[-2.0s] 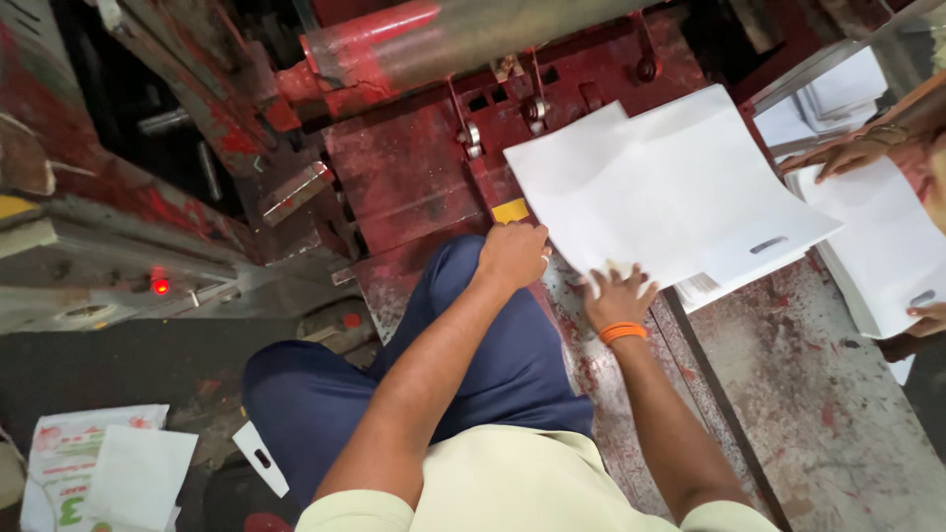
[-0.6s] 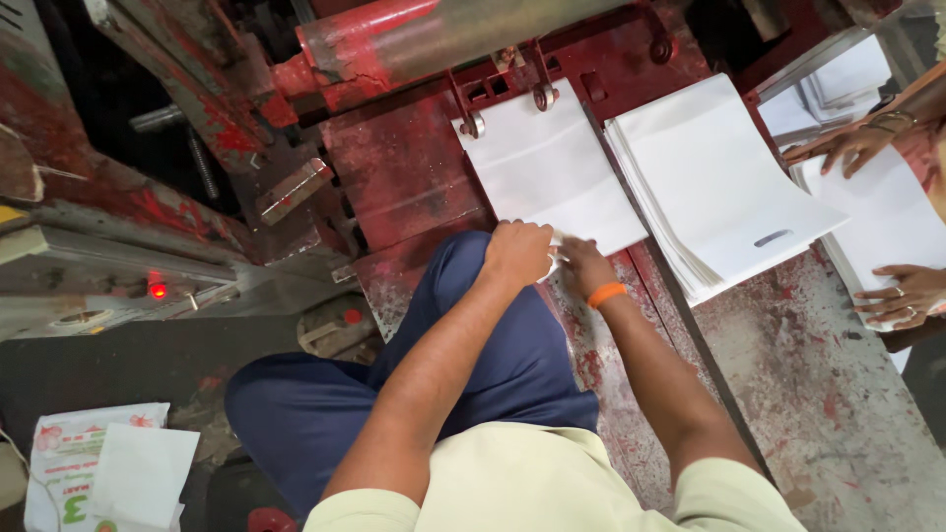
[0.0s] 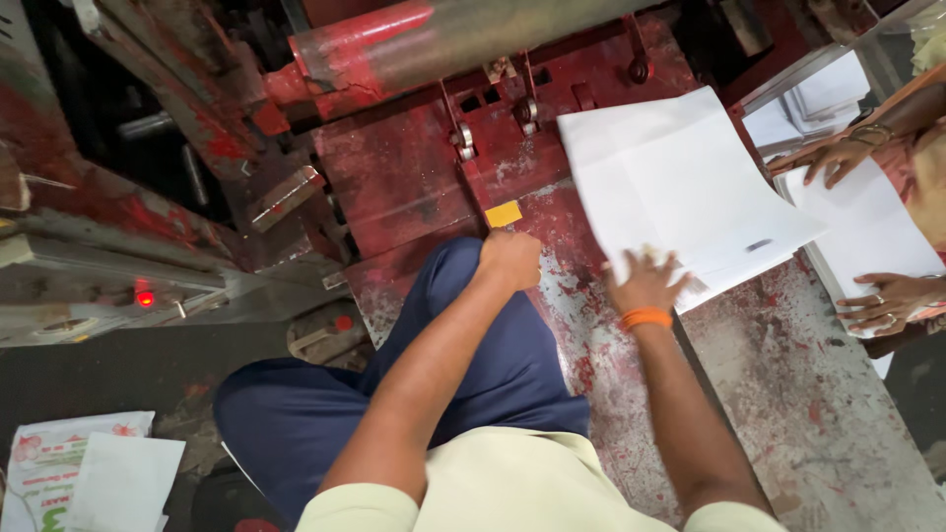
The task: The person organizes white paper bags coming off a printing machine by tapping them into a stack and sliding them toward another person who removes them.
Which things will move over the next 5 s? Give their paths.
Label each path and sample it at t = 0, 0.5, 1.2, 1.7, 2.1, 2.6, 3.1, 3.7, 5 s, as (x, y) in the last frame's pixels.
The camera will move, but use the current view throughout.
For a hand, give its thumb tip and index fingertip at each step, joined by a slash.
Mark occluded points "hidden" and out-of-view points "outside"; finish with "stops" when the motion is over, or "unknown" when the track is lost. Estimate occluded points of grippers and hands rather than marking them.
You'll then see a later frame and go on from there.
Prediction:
white paper bag: (665, 199) (536, 171) hidden hidden hidden hidden hidden hidden hidden
white paper bag: hidden (710, 184) (568, 218) (527, 166) hidden hidden hidden hidden hidden
white paper bag: hidden hidden (708, 184) (708, 184) (622, 192) (539, 176) hidden hidden hidden
white paper bag: hidden hidden hidden hidden (717, 188) (717, 188) (638, 192) (537, 186) hidden
left hand: (530, 269)/(523, 263) (536, 251)/(523, 239) (541, 249)/(530, 245) (522, 260)/(512, 246) (533, 252)/(528, 246) (537, 254)/(524, 244) (529, 260)/(527, 256) (533, 273)/(517, 247) (526, 256)/(520, 253)
right hand: (605, 265)/(627, 251) (533, 264)/(542, 236) (541, 302)/(556, 280) (612, 235)/(648, 210) (593, 275)/(614, 260) (546, 272)/(555, 236) (602, 267)/(630, 251) (564, 266)/(577, 240) (652, 265)/(687, 227)

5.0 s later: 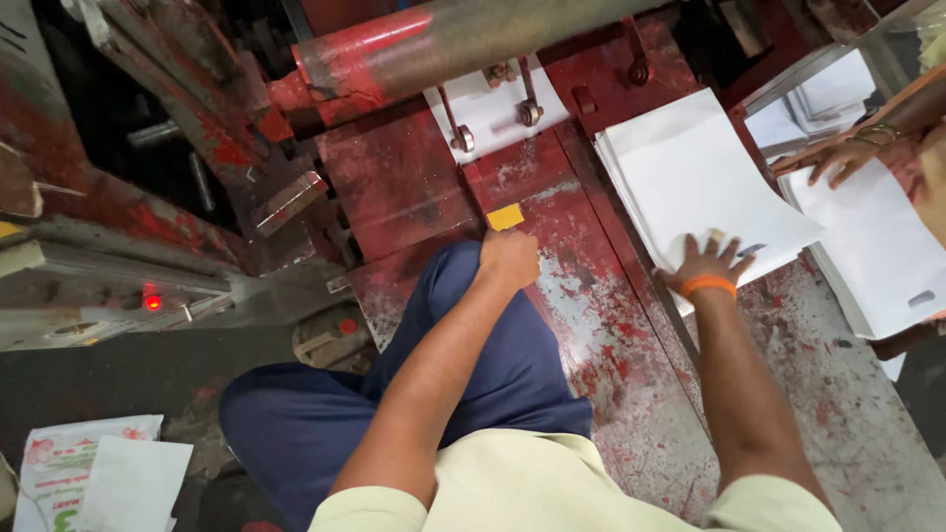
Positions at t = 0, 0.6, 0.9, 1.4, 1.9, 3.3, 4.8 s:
white paper bag: (705, 189) (544, 190) (518, 149) hidden hidden hidden hidden
white paper bag: hidden (705, 190) (705, 190) (574, 217) (526, 166) hidden hidden
white paper bag: hidden hidden hidden hidden hidden (730, 195) (539, 184)
left hand: (529, 260)/(523, 257) (537, 251)/(527, 237) (525, 261)/(512, 249) (544, 253)/(532, 249) (530, 267)/(513, 251) (537, 260)/(531, 256) (533, 257)/(520, 240)
right hand: (654, 270)/(690, 232) (520, 280)/(534, 244) (609, 246)/(641, 222) (554, 298)/(571, 280) (609, 234)/(644, 209) (600, 278)/(617, 260) (539, 284)/(544, 243)

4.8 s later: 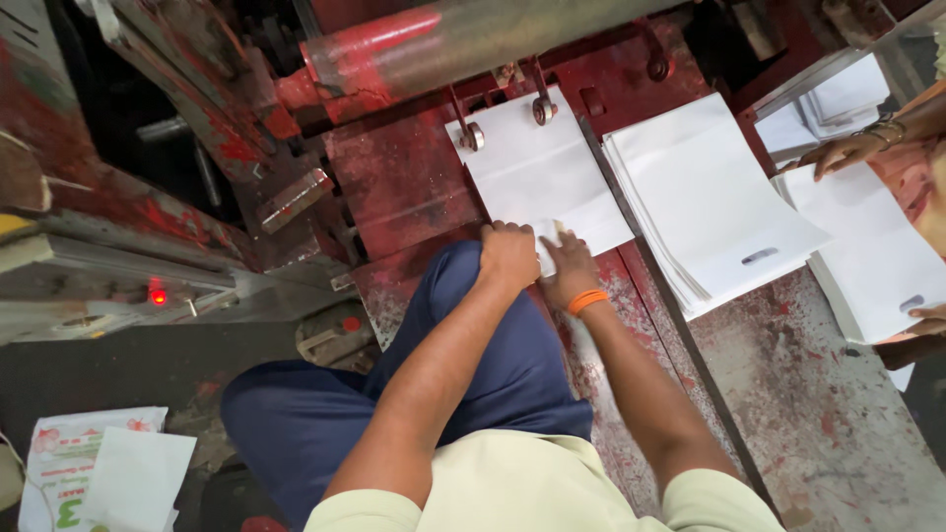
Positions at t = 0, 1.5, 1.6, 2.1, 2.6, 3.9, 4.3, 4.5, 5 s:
white paper bag: hidden (691, 197) (647, 199) (542, 181) hidden hidden hidden hidden hidden
white paper bag: hidden hidden (723, 195) (723, 195) (669, 206) hidden hidden hidden hidden
white paper bag: hidden hidden hidden hidden hidden (565, 216) (541, 182) (497, 110) hidden
white paper bag: hidden hidden hidden hidden hidden (706, 195) (706, 195) (701, 193) (554, 211)
left hand: (534, 254)/(521, 237) (538, 260)/(532, 258) (537, 257)/(532, 254) (534, 257)/(516, 233) (534, 259)/(532, 254) (545, 255)/(533, 250) (529, 257)/(517, 239) (530, 272)/(522, 263) (544, 255)/(534, 248)
right hand: (540, 281)/(545, 240) (639, 264)/(666, 246) (607, 279)/(628, 260) (541, 276)/(546, 242) (617, 268)/(646, 248) (548, 312)/(560, 284) (564, 267)/(577, 236) (643, 263)/(691, 235) (538, 305)/(546, 279)

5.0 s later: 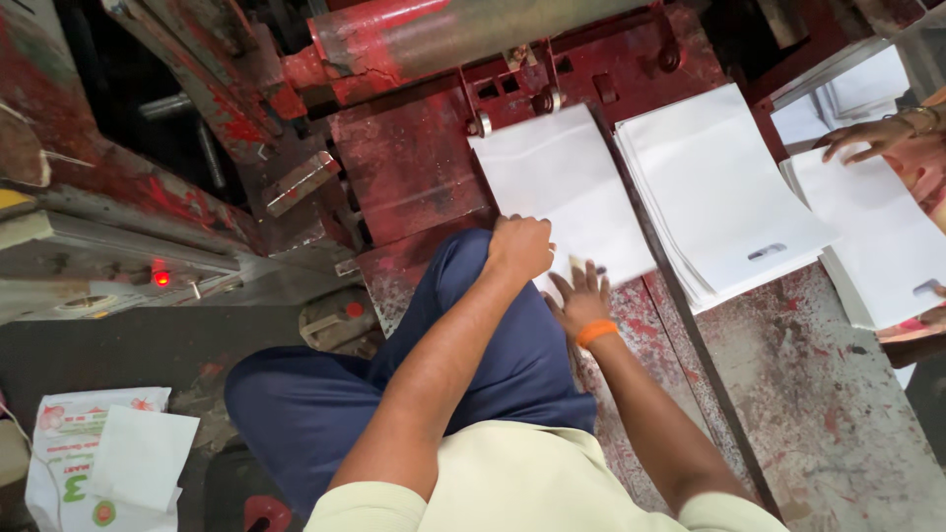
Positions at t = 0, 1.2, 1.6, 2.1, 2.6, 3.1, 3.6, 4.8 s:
white paper bag: (720, 186) (552, 169) (517, 95) hidden hidden hidden hidden hidden
white paper bag: hidden (721, 184) (721, 184) (559, 197) (514, 103) hidden hidden hidden
white paper bag: hidden hidden hidden hidden (731, 175) (575, 206) (523, 117) hidden
white paper bag: hidden hidden hidden hidden hidden (732, 176) (737, 175) (500, 70)
left hand: (551, 245)/(540, 238) (544, 240)/(538, 208) (542, 251)/(541, 248) (550, 243)/(540, 237) (532, 248)/(529, 248) (549, 240)/(539, 236) (539, 252)/(529, 237) (539, 247)/(535, 245)
right hand: (542, 296)/(551, 270) (539, 278)/(553, 240) (660, 258)/(714, 232) (539, 296)/(550, 263) (666, 240)/(715, 200) (541, 284)/(560, 265) (664, 232)/(716, 207) (657, 252)/(692, 229)

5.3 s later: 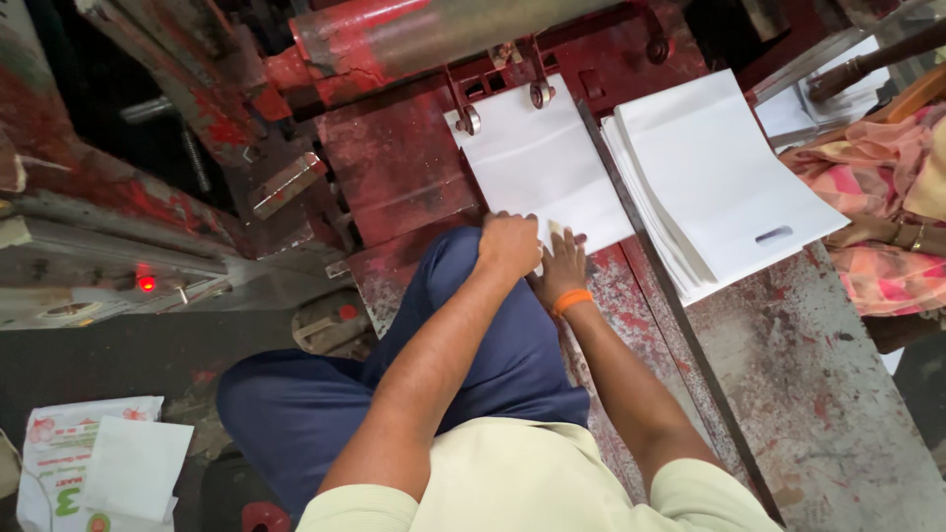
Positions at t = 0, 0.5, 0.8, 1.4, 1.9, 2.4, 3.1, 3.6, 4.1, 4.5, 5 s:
white paper bag: (541, 170) (492, 78) hidden hidden hidden hidden hidden hidden hidden hidden hidden
white paper bag: (721, 173) (719, 176) (576, 199) (510, 120) hidden hidden hidden hidden hidden hidden hidden
white paper bag: hidden hidden (723, 171) (720, 171) (577, 204) (520, 136) hidden hidden hidden hidden hidden
white paper bag: hidden hidden hidden hidden (722, 176) (722, 176) (540, 180) (496, 87) hidden hidden hidden
white paper bag: hidden hidden hidden hidden hidden hidden (719, 175) (724, 176) (548, 185) (513, 125) hidden
white paper bag: hidden hidden hidden hidden hidden hidden hidden hidden (722, 172) (719, 176) (567, 205)
left hand: (539, 242)/(527, 230) (534, 244)/(532, 242) (544, 238)/(535, 225) (527, 255)/(523, 250) (544, 243)/(533, 240) (526, 256)/(519, 244) (536, 247)/(526, 236) (538, 251)/(544, 230) (539, 240)/(540, 188) (524, 259)/(524, 255) (543, 245)/(536, 240)
right hand: (525, 270)/(539, 239) (658, 240)/(693, 221) (554, 292)/(570, 270) (658, 231)/(705, 206) (549, 295)/(569, 274) (632, 229)/(673, 203) (531, 288)/(536, 255) (674, 241)/(720, 219) (531, 285)/(545, 257) (653, 232)/(699, 206) (549, 301)/(570, 275)

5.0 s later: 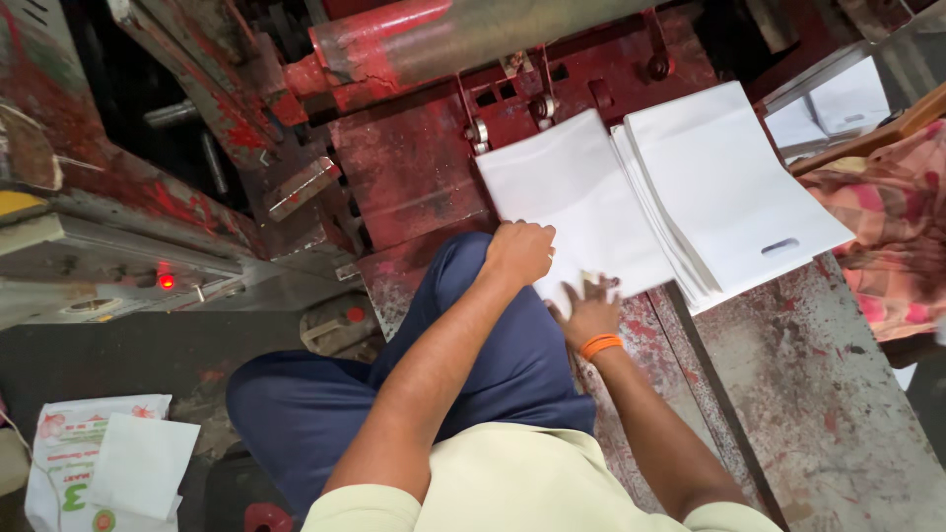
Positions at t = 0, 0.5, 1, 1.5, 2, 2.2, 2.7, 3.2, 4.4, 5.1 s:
white paper bag: (575, 210) (528, 143) hidden hidden hidden hidden hidden hidden hidden hidden
white paper bag: (730, 185) (730, 185) (595, 201) (539, 164) hidden hidden hidden hidden hidden hidden
white paper bag: hidden hidden (728, 185) (728, 185) (624, 197) (557, 199) (509, 107) hidden hidden hidden
white paper bag: hidden hidden hidden hidden (733, 188) (733, 188) (722, 185) (553, 203) hidden hidden
white paper bag: hidden hidden hidden hidden hidden hidden hidden (719, 185) (543, 182) hidden
white paper bag: hidden hidden hidden hidden hidden hidden hidden hidden (723, 189) (620, 198)
left hand: (550, 249)/(543, 245) (534, 256)/(532, 248) (551, 250)/(541, 243) (539, 266)/(528, 253) (544, 253)/(539, 249) (542, 255)/(533, 246) (535, 265)/(531, 256) (545, 253)/(535, 245) (537, 255)/(528, 242) (542, 247)/(537, 243)
right hand: (555, 305)/(577, 281) (630, 233)/(664, 208) (566, 292)/(586, 271) (618, 245)/(638, 229) (583, 282)/(607, 260) (538, 298)/(548, 272) (678, 250)/(733, 227) (535, 299)/(549, 269) (536, 282)/(551, 245) (581, 284)/(604, 268)

